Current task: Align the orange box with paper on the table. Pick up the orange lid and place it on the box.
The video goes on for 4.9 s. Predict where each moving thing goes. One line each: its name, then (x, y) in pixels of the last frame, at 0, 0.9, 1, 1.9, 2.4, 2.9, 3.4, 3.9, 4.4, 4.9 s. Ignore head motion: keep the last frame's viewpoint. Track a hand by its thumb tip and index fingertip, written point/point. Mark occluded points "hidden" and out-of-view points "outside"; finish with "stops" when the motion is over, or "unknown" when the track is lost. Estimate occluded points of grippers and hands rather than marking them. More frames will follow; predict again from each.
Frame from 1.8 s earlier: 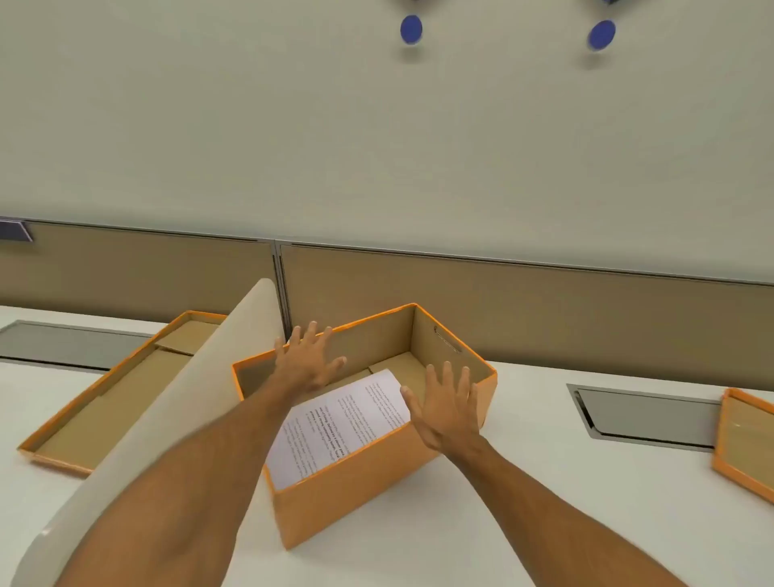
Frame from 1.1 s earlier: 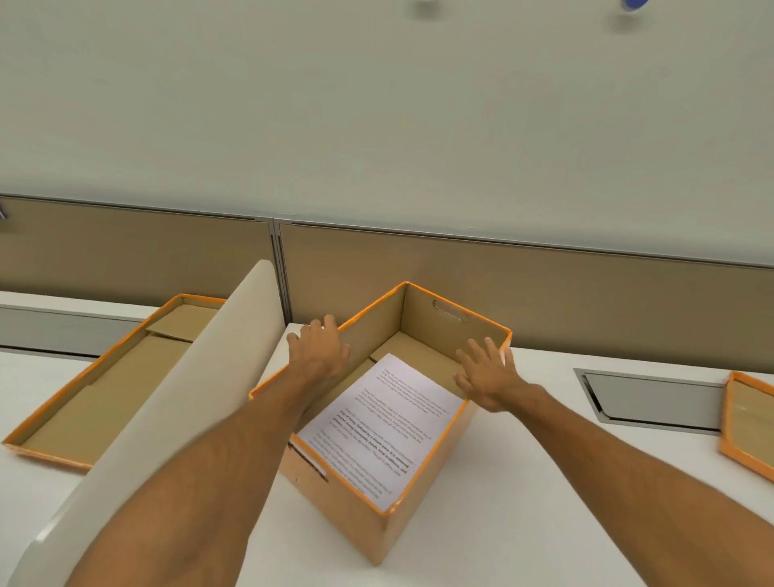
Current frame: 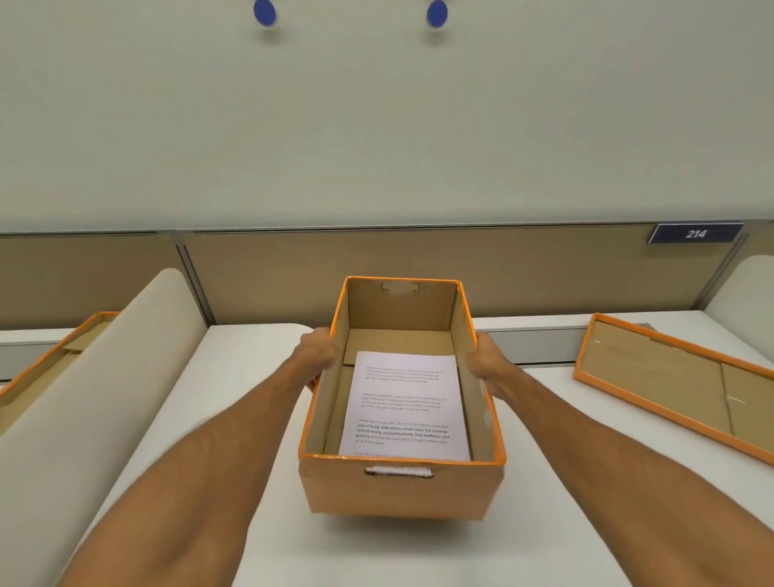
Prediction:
orange cardboard box with paper: (403, 402) (524, 471) (527, 477) (508, 467) stops
orange box lid: (683, 381) (683, 381) (683, 381) (683, 381) (683, 381) (683, 381) (678, 399) (676, 413) (662, 368) (624, 331)
left hand: (326, 349)/(329, 349) (446, 428)/(435, 423) (449, 434)/(438, 426) (546, 390)/(510, 356) (707, 389)/(665, 355) (694, 398)/(641, 378) (659, 402)/(612, 378) (638, 403)/(613, 397) (622, 348)/(609, 330) (566, 299)/(551, 282)
right hand: (463, 361)/(462, 348) (598, 427)/(588, 410) (603, 433)/(593, 415) (657, 404)/(668, 382) (758, 386)/(768, 366) (734, 374)/(739, 357) (709, 370)/(712, 351) (717, 372)/(711, 362) (731, 346)/(724, 338) (704, 298)/(693, 292)

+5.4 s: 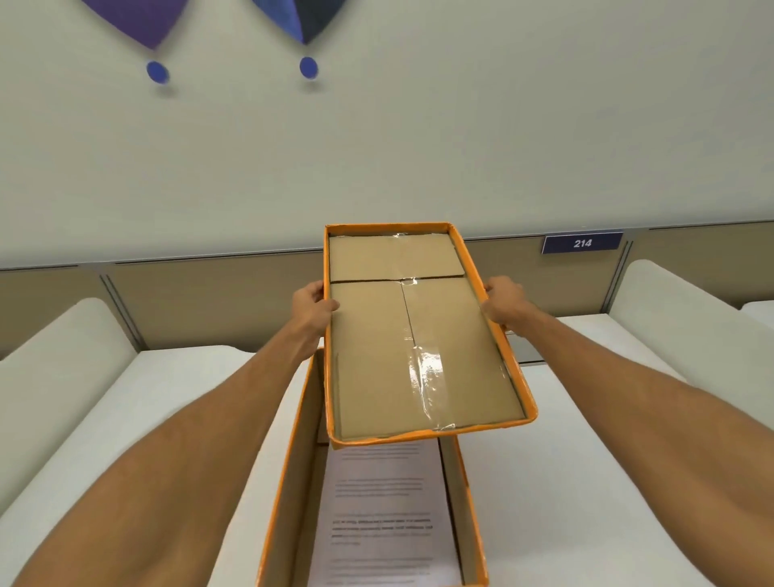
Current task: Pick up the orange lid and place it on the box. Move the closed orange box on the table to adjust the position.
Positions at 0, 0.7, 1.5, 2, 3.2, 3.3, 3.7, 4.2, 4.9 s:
orange box lid: (417, 329) (373, 362) (404, 291) (368, 302) (372, 419) (372, 425) (378, 443) (402, 417) (407, 427)
left hand: (334, 306)/(336, 287) (287, 315)/(290, 297) (338, 227)/(346, 230) (295, 291)/(300, 317) (297, 389)/(302, 395) (297, 400)/(301, 404) (308, 419)/(289, 415) (334, 406)/(326, 407) (335, 413)/(325, 418)
right hand: (486, 301)/(482, 302) (442, 328)/(447, 320) (358, 214)/(375, 208) (402, 208)/(406, 209) (424, 377)/(434, 379) (425, 384)/(438, 382) (431, 401)/(448, 396) (432, 391)/(463, 385) (447, 412)/(480, 401)

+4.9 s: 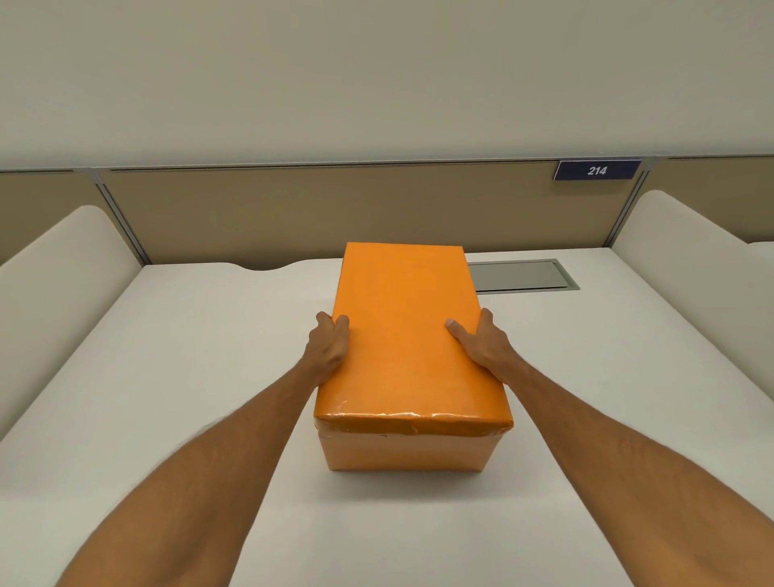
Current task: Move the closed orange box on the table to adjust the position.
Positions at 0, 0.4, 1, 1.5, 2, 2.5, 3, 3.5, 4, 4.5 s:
orange cardboard box with paper: (409, 451) (409, 451) (409, 451) (409, 451) (409, 451) (406, 429) (301, 402) (141, 387) (110, 367) (101, 349)
orange box lid: (409, 333) (409, 334) (409, 339) (410, 340) (408, 337) (390, 322) (293, 299) (173, 295) (147, 289) (138, 277)
left hand: (341, 316)/(331, 322) (341, 318)/(332, 326) (381, 292)/(359, 281) (380, 295)/(361, 284) (351, 283)/(333, 306) (346, 298)/(322, 292) (232, 277)/(205, 273) (120, 270)/(103, 268) (96, 263)/(84, 260) (86, 251)/(79, 249)
right hand: (448, 319)/(479, 313) (448, 321)/(478, 316) (422, 297)/(445, 279) (425, 301)/(441, 282) (445, 322)/(482, 303) (422, 307)/(438, 293) (315, 280)/(336, 268) (198, 277)/(236, 270) (165, 267)/(212, 261) (158, 259)/(202, 254)

